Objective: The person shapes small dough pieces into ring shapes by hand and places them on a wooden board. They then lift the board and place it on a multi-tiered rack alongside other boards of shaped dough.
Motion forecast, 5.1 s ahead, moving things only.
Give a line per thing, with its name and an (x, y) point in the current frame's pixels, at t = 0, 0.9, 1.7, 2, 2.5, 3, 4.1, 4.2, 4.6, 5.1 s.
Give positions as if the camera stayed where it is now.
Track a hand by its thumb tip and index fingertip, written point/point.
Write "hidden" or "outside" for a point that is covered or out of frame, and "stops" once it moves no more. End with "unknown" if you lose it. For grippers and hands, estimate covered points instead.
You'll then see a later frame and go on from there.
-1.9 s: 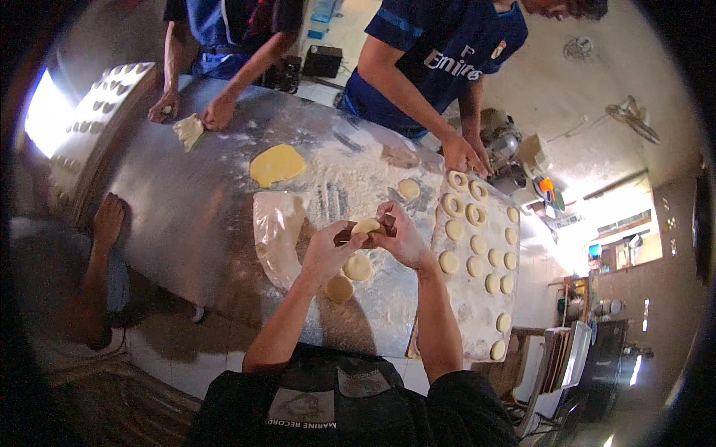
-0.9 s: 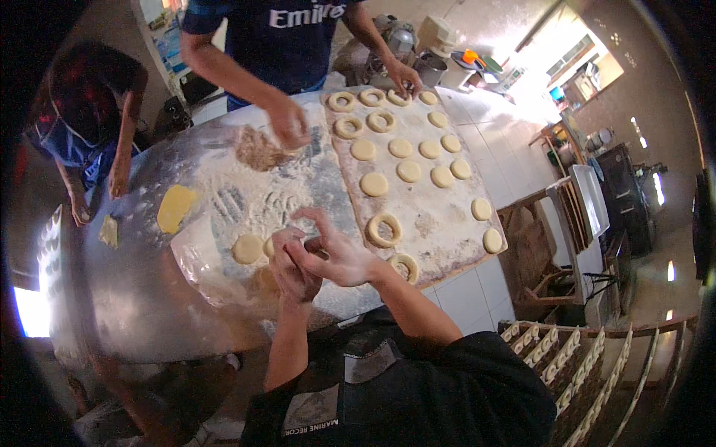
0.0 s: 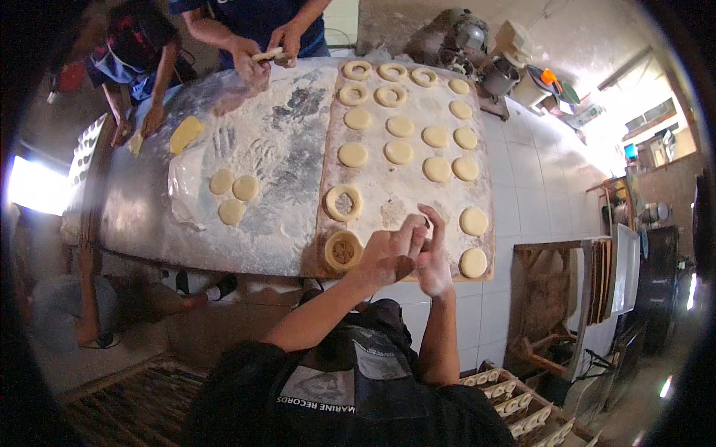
small dough piece: (423, 253) (394, 252) stops
small dough piece: (473, 263) (473, 263) (470, 261) (427, 224) (276, 147) (245, 154) (306, 194) (322, 196) (416, 207) (433, 199)
left hand: (423, 235)/(420, 228) (383, 248)/(375, 210) (481, 223)/(486, 217) (457, 209)/(454, 199) (246, 200)/(247, 194) (243, 163)/(250, 164) (289, 173)/(308, 177) (306, 175)/(321, 181) (398, 175)/(400, 176) (421, 178)/(412, 170)
right hand: (443, 236)/(439, 215) (398, 247)/(420, 216) (471, 259)/(476, 253) (437, 219)/(452, 196) (287, 140)/(290, 124) (254, 162)/(259, 145) (327, 167)/(312, 141) (340, 167)/(341, 149) (414, 192)/(418, 169) (448, 175)/(435, 161)

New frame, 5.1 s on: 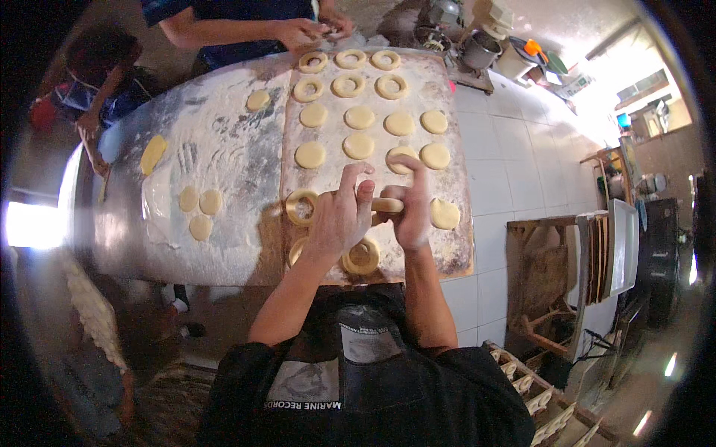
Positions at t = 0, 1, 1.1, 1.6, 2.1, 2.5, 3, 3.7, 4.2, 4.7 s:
small dough piece: (386, 206) (354, 206) stops
small dough piece: (210, 201) (210, 201) (210, 201) (209, 201) (173, 198) (176, 197) (208, 212) (402, 256) (452, 258) (444, 257)
left hand: (372, 183)/(364, 173) (345, 210)/(326, 171) (345, 212)/(329, 172) (224, 228)/(211, 217) (193, 204)/(198, 204) (190, 198)/(180, 188) (209, 198)/(219, 196) (382, 222)/(386, 221) (434, 230)/(431, 226) (427, 218)/(417, 216)
right hand: (403, 177)/(391, 160) (368, 205)/(385, 166) (365, 205)/(384, 167) (227, 198)/(234, 184) (197, 202)/(197, 176) (194, 203)/(197, 173) (240, 180)/(236, 164) (425, 235)/(416, 206) (453, 241)/(443, 210) (469, 231)/(453, 212)

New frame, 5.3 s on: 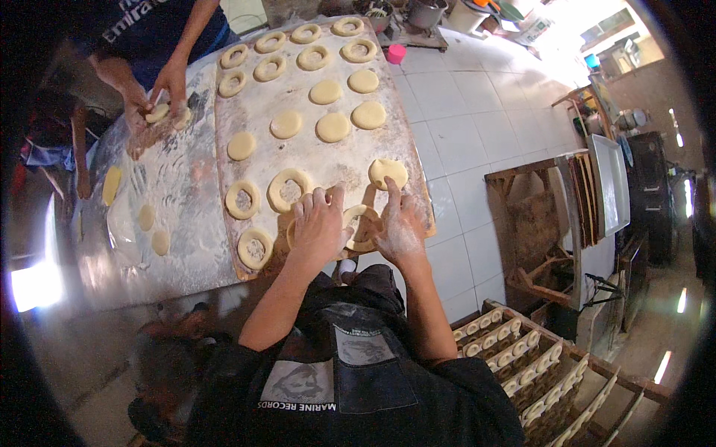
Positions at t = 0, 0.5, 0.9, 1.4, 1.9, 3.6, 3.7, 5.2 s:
small dough piece: (388, 173) (381, 173) (211, 182) (174, 192) (134, 211) (306, 192) (321, 190) (414, 209)
left hand: (349, 226)/(339, 186) (341, 187)/(328, 162) (209, 231)/(204, 217) (164, 229)/(162, 222) (143, 221)/(146, 214) (300, 167)/(309, 155) (316, 171)/(322, 156) (402, 205)/(407, 174)
right hand: (371, 222)/(394, 181) (383, 171)/(394, 163) (215, 179)/(212, 162) (186, 190)/(188, 175) (147, 213)/(145, 192) (320, 164)/(318, 130) (336, 163)/(336, 131) (417, 214)/(452, 182)

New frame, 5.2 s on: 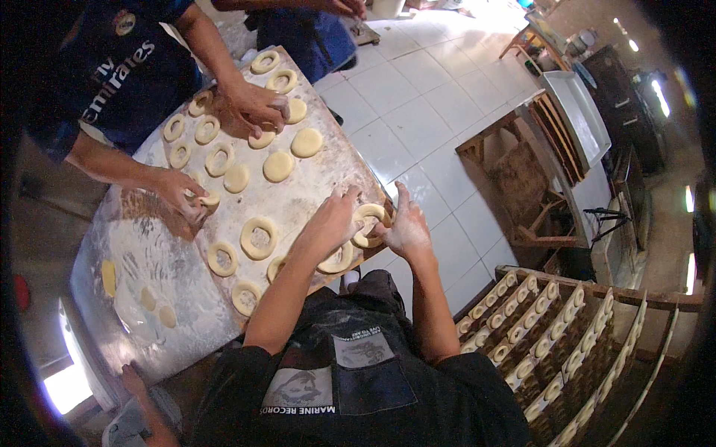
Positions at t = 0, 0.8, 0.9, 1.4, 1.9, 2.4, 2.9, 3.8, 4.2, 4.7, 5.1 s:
small dough piece: (167, 316) (165, 324) (162, 323) (145, 331) (127, 341) (134, 322) (181, 273) (309, 215) (303, 220) stops
left hand: (359, 224)/(354, 193) (187, 333)/(183, 331) (186, 335)/(183, 335) (157, 332)/(153, 326) (136, 338)/(130, 329) (136, 314)/(147, 305) (185, 257)/(190, 243) (291, 198)/(258, 177) (287, 229)/(258, 196) (178, 312)/(176, 308) (146, 310)/(153, 302)
right hand: (378, 226)/(402, 184) (177, 311)/(175, 294) (176, 316)/(173, 299) (161, 314)/(152, 298) (138, 324)/(127, 307) (129, 321)/(131, 296) (193, 258)/(192, 242) (316, 192)/(329, 148) (297, 208)/(297, 166) (156, 288)/(148, 280) (145, 307)/(136, 293)

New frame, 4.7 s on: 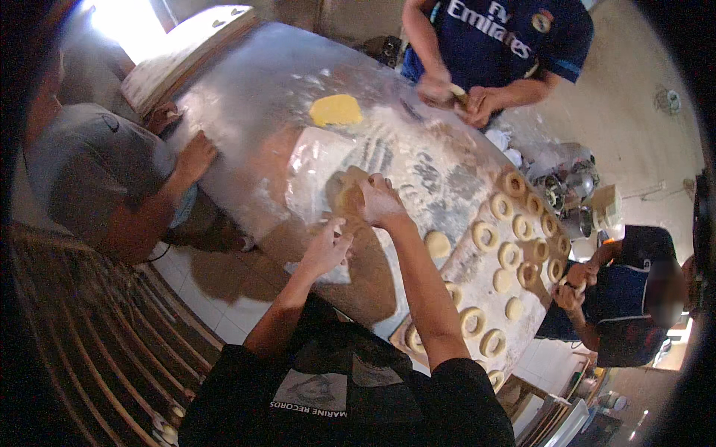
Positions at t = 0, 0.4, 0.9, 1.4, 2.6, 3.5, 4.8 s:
small dough piece: (352, 199) (358, 197) (355, 200) (384, 234) (517, 360) (511, 355) (511, 355)
small dough piece: (514, 308) (514, 308) (514, 308) (514, 308) (514, 308) (500, 290) (367, 216)
left hand: (351, 237)/(342, 224) (356, 207)/(356, 205) (346, 201)/(345, 178) (374, 214)/(380, 215) (535, 347)/(532, 339) (437, 281)/(434, 267) (364, 224)/(366, 212)
right hand: (363, 197)/(366, 181) (364, 208)/(373, 188) (357, 213)/(364, 184) (407, 220)/(404, 204) (543, 356)/(537, 344) (490, 283)/(501, 277) (377, 208)/(394, 182)

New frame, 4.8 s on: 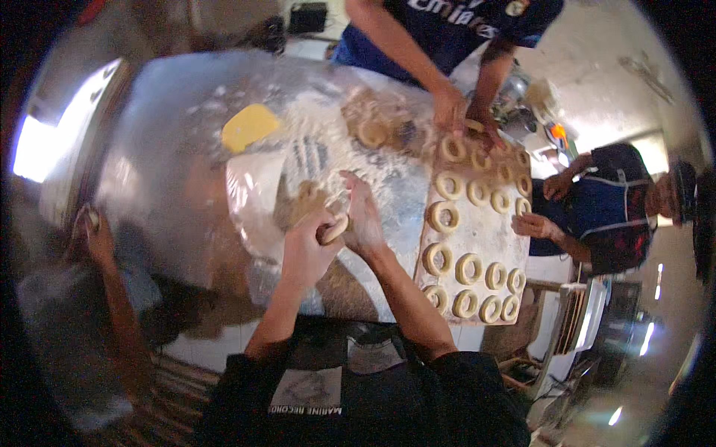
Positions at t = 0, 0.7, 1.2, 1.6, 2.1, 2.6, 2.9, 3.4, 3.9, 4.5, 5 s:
small dough piece: (469, 269) (469, 269) (469, 269) (469, 269) (469, 269) (469, 269) (469, 269) (469, 269) (469, 269) (469, 269) (450, 269)
small dough piece: (490, 310) (490, 310) (490, 310) (490, 310) (490, 310) (490, 310) (490, 310) (490, 310) (490, 310) (490, 310) (488, 294)
small dough piece: (510, 307) (510, 307) (510, 307) (510, 307) (510, 307) (510, 307) (510, 307) (510, 307) (510, 307) (510, 307) (510, 286)
small dough piece: (496, 276) (496, 276) (496, 276) (496, 276) (496, 276) (496, 276) (496, 276) (496, 276) (496, 276) (496, 276) (483, 263)
small dough piece: (516, 279) (516, 279) (516, 279) (516, 279) (516, 279) (516, 279) (515, 277) (515, 276) (515, 276) (515, 276) (508, 256)
small dough piece: (335, 229) (414, 246) (515, 253) (527, 245) (496, 234) (491, 230) (491, 230) (491, 230) (491, 230) (491, 230) (469, 220)
floured wooden board: (477, 227) (477, 227) (477, 227) (477, 227) (477, 227) (477, 227) (477, 227) (477, 227) (477, 227) (471, 225) (447, 226)
left hand: (334, 235)/(329, 222) (400, 232)/(400, 221) (507, 241)/(500, 235) (528, 237)/(517, 234) (502, 204)/(488, 189) (490, 227)/(488, 201) (510, 271)/(511, 252) (509, 269)/(511, 254) (425, 282)/(412, 276) (400, 275)/(371, 277) (394, 290)/(379, 286)
right hand: (338, 212)/(344, 180) (432, 236)/(431, 206) (529, 251)/(522, 234) (543, 245)/(535, 230) (518, 207)/(519, 198) (506, 241)/(517, 223) (515, 281)/(521, 273) (508, 273)/(514, 269) (515, 292)/(511, 290) (524, 273)/(502, 272) (527, 252)/(503, 252)

